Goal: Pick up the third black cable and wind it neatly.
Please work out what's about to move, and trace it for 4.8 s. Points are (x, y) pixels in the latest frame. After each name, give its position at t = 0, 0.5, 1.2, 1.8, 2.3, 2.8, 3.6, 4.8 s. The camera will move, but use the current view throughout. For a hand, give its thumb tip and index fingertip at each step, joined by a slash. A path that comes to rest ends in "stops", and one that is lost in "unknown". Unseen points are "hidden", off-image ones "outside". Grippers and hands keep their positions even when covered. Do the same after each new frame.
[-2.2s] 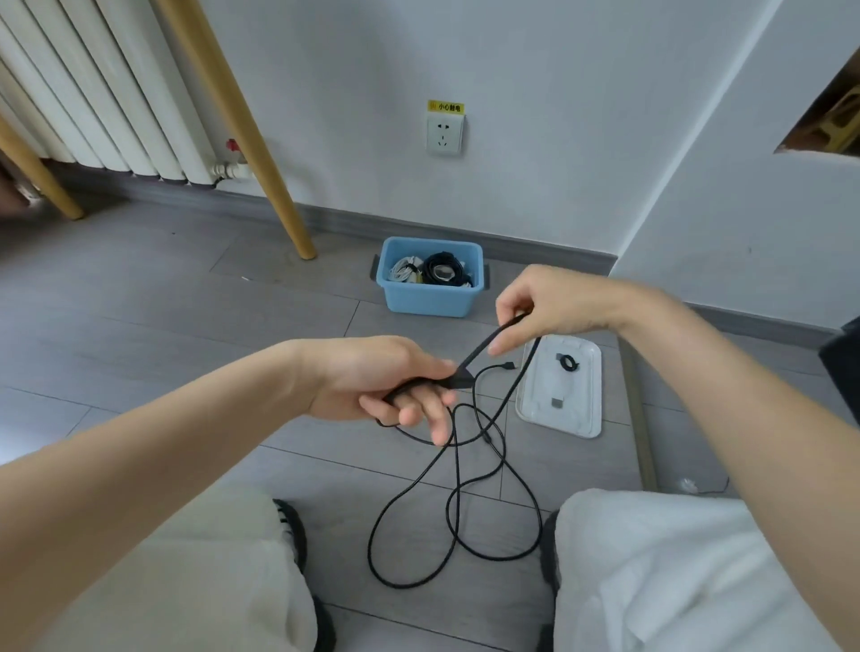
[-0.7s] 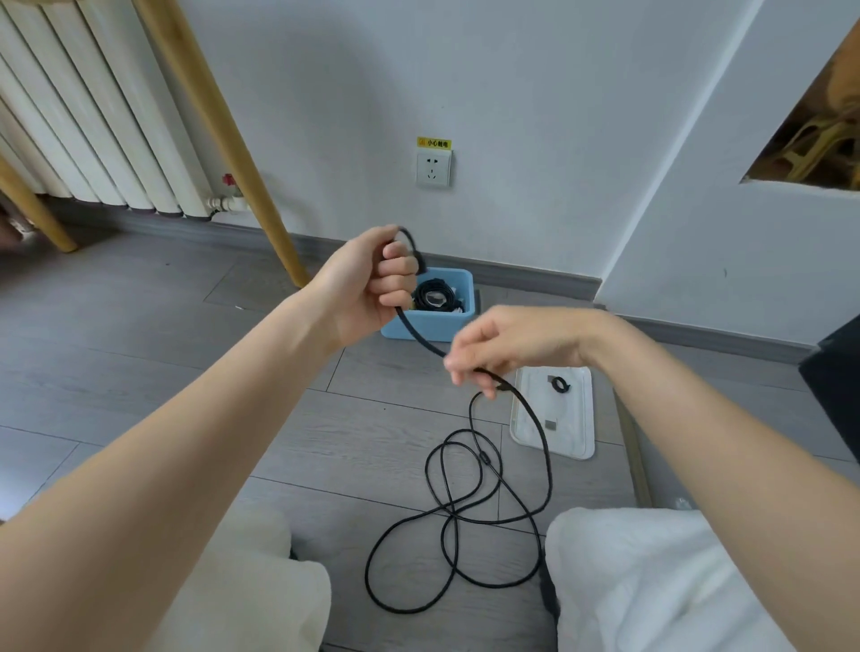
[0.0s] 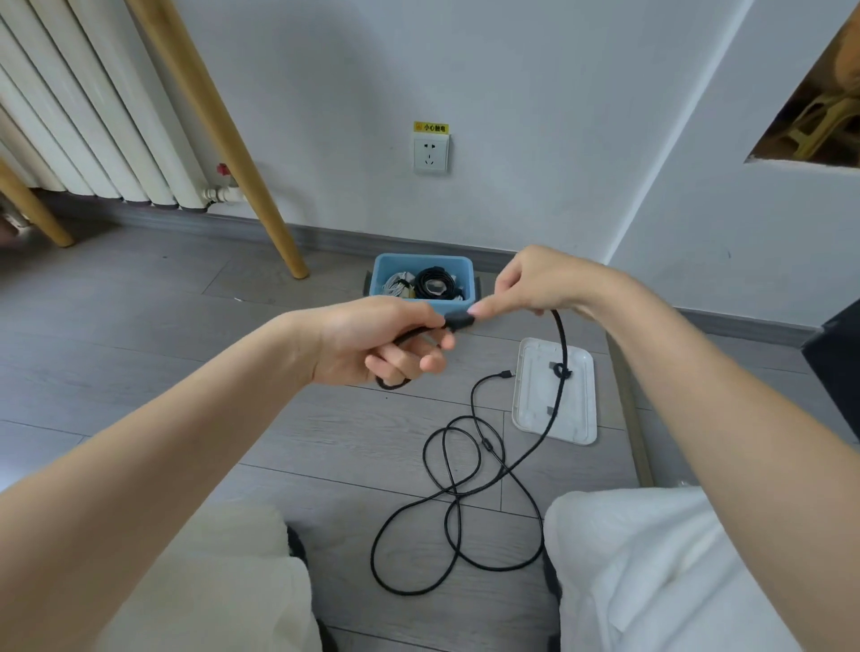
long black cable: (486, 444) (477, 438) (466, 414) (472, 420) (459, 386) (443, 415) (457, 397) (439, 374)
left hand: (443, 325)/(445, 350) (377, 294)/(401, 326) (431, 221)/(425, 218) (434, 335)/(416, 361) (325, 229)/(340, 231) (446, 313)/(428, 334) (301, 207)/(327, 208) (341, 222)/(372, 223)
right hand: (462, 317)/(512, 306) (461, 253)/(458, 268) (409, 323)/(475, 338) (449, 286)/(483, 276) (382, 271)/(359, 298) (415, 376)/(454, 357) (378, 282)/(375, 335) (381, 249)/(349, 264)

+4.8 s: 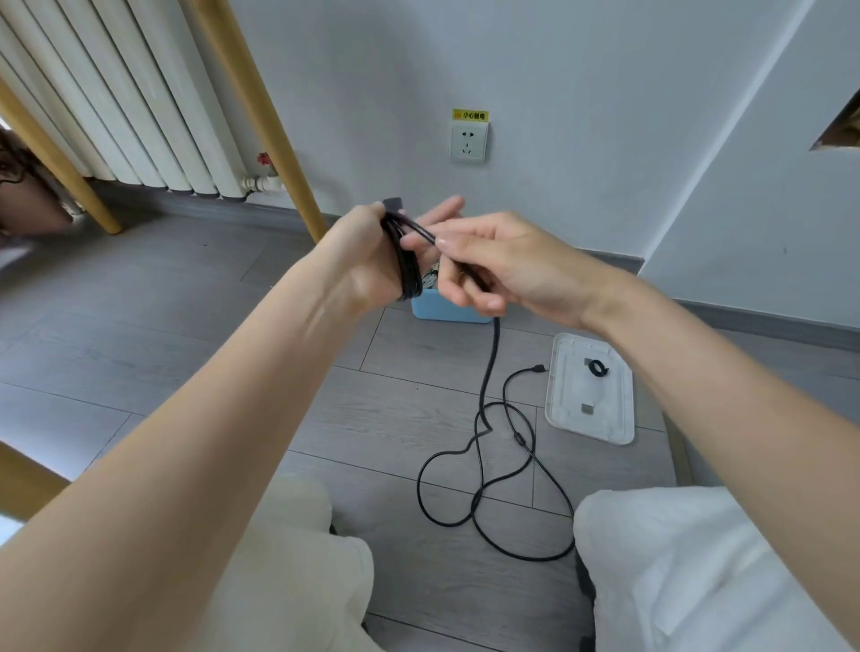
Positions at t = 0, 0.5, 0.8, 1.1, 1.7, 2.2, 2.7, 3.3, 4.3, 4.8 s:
long black cable: (490, 363) (483, 344) (430, 351) (390, 304) (452, 335) (427, 341) (411, 259) (455, 321) (463, 293) (451, 313)
left hand: (393, 206)/(427, 206) (548, 292)/(529, 331) (469, 329)/(458, 360) (379, 234)/(415, 267) (509, 263)/(494, 311) (467, 294)/(458, 345) (381, 198)/(421, 210) (519, 280)/(509, 328) (523, 234)/(542, 279) (483, 243)/(498, 292)
right hand: (437, 233)/(403, 248) (482, 360)/(496, 358) (515, 268)/(554, 264) (462, 272)/(429, 285) (439, 368)/(488, 343) (469, 315)/(476, 316) (437, 285)/(421, 282) (498, 328)/(544, 313) (444, 355)/(483, 361) (494, 245)/(496, 262)

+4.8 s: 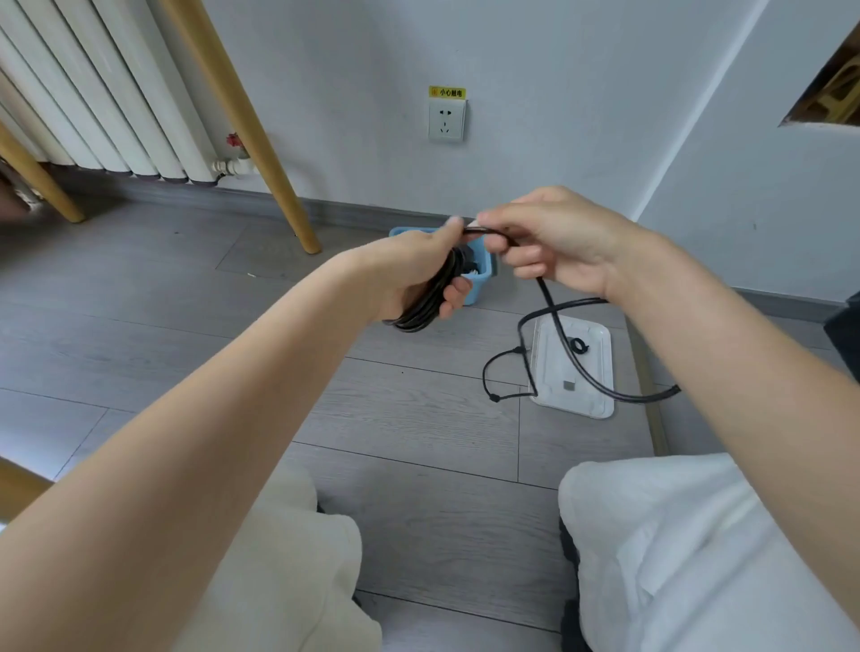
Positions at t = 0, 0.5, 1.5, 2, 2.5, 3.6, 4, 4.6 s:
long black cable: (433, 292) (405, 236) (379, 300) (373, 226) (439, 326) (409, 362) (378, 312) (387, 255)
left hand: (462, 220)/(478, 269) (385, 169)/(421, 174) (414, 260)/(415, 298) (340, 179)/(379, 172) (497, 293)/(477, 341) (469, 328)/(458, 397) (385, 266)/(418, 299) (415, 191)/(467, 233)
right hand: (474, 221)/(475, 238) (409, 290)/(423, 326) (494, 205)/(528, 232) (422, 276)/(449, 320) (486, 295)/(527, 289) (466, 314)/(504, 310) (471, 267)/(461, 284) (433, 369)/(471, 409)

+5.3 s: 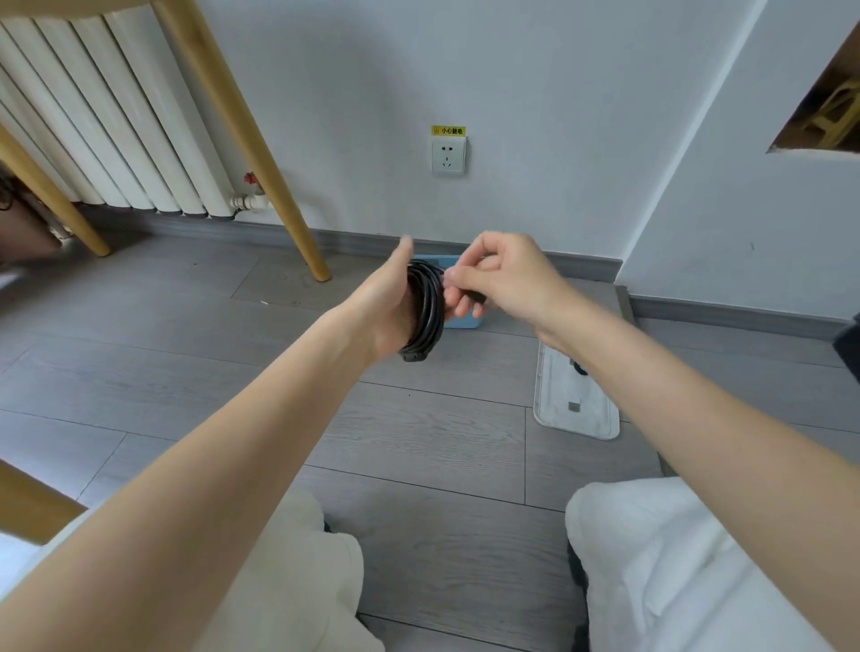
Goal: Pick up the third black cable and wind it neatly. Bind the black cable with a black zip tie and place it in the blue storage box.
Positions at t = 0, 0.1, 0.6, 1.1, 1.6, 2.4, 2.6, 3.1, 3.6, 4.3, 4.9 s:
long black cable: (425, 309) (417, 311) (426, 372) (480, 386) (524, 402) (505, 392) (483, 377) (455, 335) (441, 340) (430, 323) (447, 329)
black cable tie strap: (579, 368) (579, 368) (579, 368) (579, 368) (579, 368) (571, 351) (560, 342) (483, 282) (487, 282) (456, 272) (469, 288)
left hand: (420, 239)/(467, 284) (437, 238)/(454, 285) (465, 383)/(453, 378) (507, 396)/(501, 390) (543, 395)/(530, 399) (510, 380)/(507, 386) (493, 360)/(487, 349) (477, 297)/(479, 296) (469, 280)/(469, 302) (443, 268)/(439, 289) (457, 312)/(456, 298)
right hand: (448, 276)/(458, 276) (428, 296)/(447, 293) (468, 388)/(424, 334) (516, 403)/(492, 371) (543, 402)/(528, 403) (569, 369)/(566, 367) (529, 348)/(516, 350) (471, 279)/(464, 270) (460, 268)/(440, 252) (461, 279)/(462, 297) (477, 289)/(476, 292)

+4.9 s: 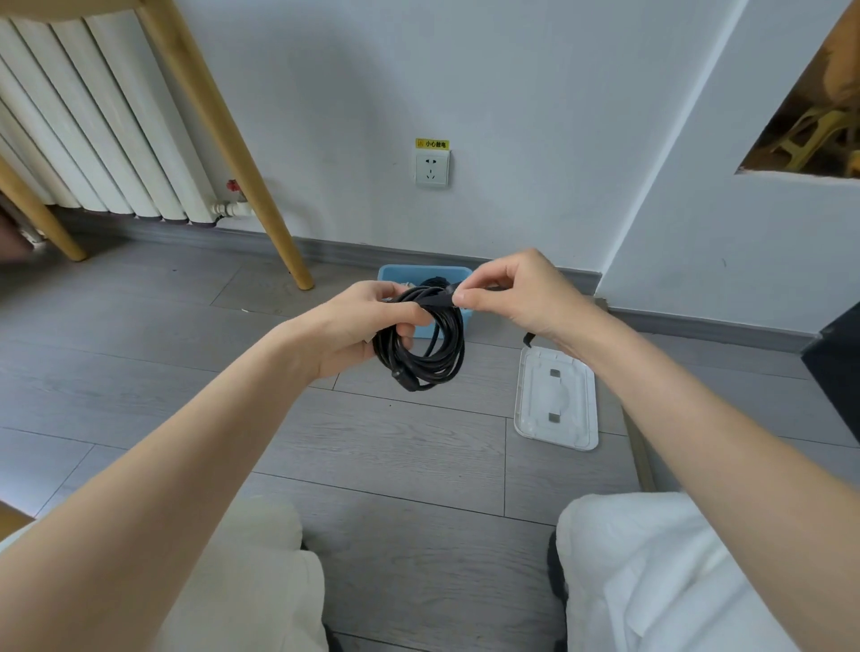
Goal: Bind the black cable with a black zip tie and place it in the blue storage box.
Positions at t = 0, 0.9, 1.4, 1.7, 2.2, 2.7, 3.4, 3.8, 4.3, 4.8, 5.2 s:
long black cable: (421, 339) (440, 394) (480, 329) (464, 327) (430, 326) (417, 364) (423, 384) (442, 367) (450, 361) (446, 376) (467, 349)
black cable tie strap: (441, 298) (463, 343) (475, 280) (461, 282) (430, 295) (424, 353) (413, 363) (420, 310) (440, 275) (455, 299) (479, 298)
left hand: (432, 322)/(430, 308) (453, 373)/(470, 359) (480, 300)/(465, 275) (469, 298)/(464, 296) (429, 291)/(416, 310) (418, 333)/(418, 340) (428, 352)/(431, 358) (437, 339)/(445, 336) (443, 322)/(460, 318) (457, 346)/(451, 345) (478, 321)/(469, 273)
right hand: (450, 299)/(450, 303) (442, 337)/(456, 339) (465, 275)/(448, 268) (459, 313)/(459, 311) (453, 264)/(463, 274) (439, 348)/(427, 336) (425, 346)/(423, 346) (430, 322)/(437, 326) (438, 292)/(446, 297) (444, 308)/(460, 311) (453, 293)/(459, 302)

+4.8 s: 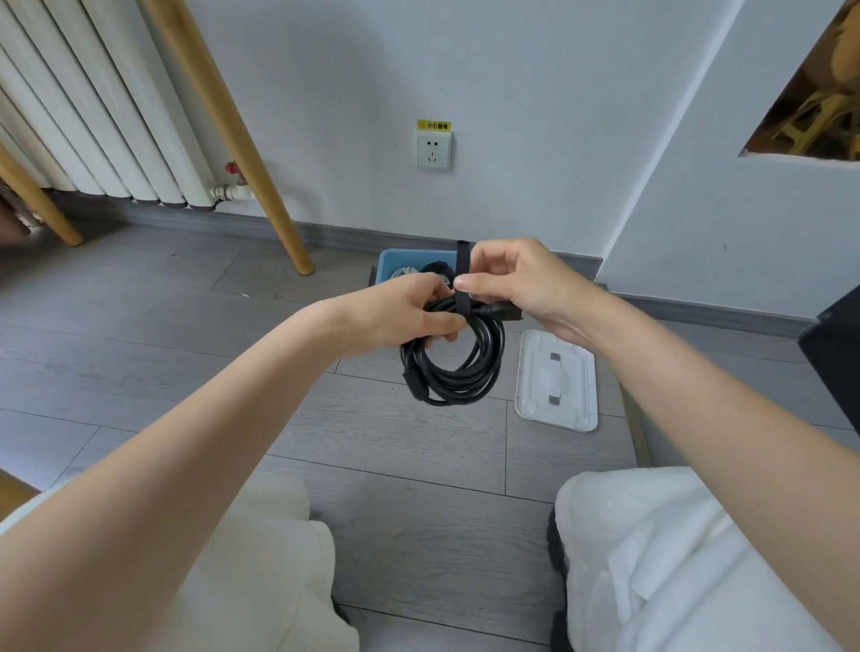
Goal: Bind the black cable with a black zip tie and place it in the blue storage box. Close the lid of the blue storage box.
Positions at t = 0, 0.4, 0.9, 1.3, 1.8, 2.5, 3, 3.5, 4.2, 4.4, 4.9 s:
long black cable: (454, 351) (475, 324) (454, 314) (450, 316) (439, 316) (431, 369) (424, 337) (420, 266) (412, 272) stops
black cable tie strap: (462, 276) (486, 275) (454, 272) (444, 270) (437, 272) (432, 325) (437, 313) (434, 261) hidden hidden hidden
white box lid: (556, 380) (556, 380) (556, 380) (556, 380) (556, 380) (556, 380) (556, 380) (556, 380) (556, 380) (547, 379) (432, 302)
left hand: (465, 321)/(458, 320) (486, 297)/(476, 249) (453, 278)/(443, 266) (444, 278)/(441, 275) (436, 279)/(437, 288) (443, 338)/(436, 346) (439, 318)/(434, 315) (409, 247)/(405, 236) (459, 355)/(459, 350) (471, 363)/(474, 354) (421, 295)/(416, 288)
right hand: (452, 285)/(467, 286) (461, 269)/(466, 278) (476, 244)/(476, 258) (467, 286)/(456, 257) (446, 308)/(454, 282) (440, 326)/(439, 309) (438, 320)/(445, 306) (430, 262)/(438, 258) (509, 366)/(509, 369) (508, 390)/(509, 390) (455, 299)/(459, 282)

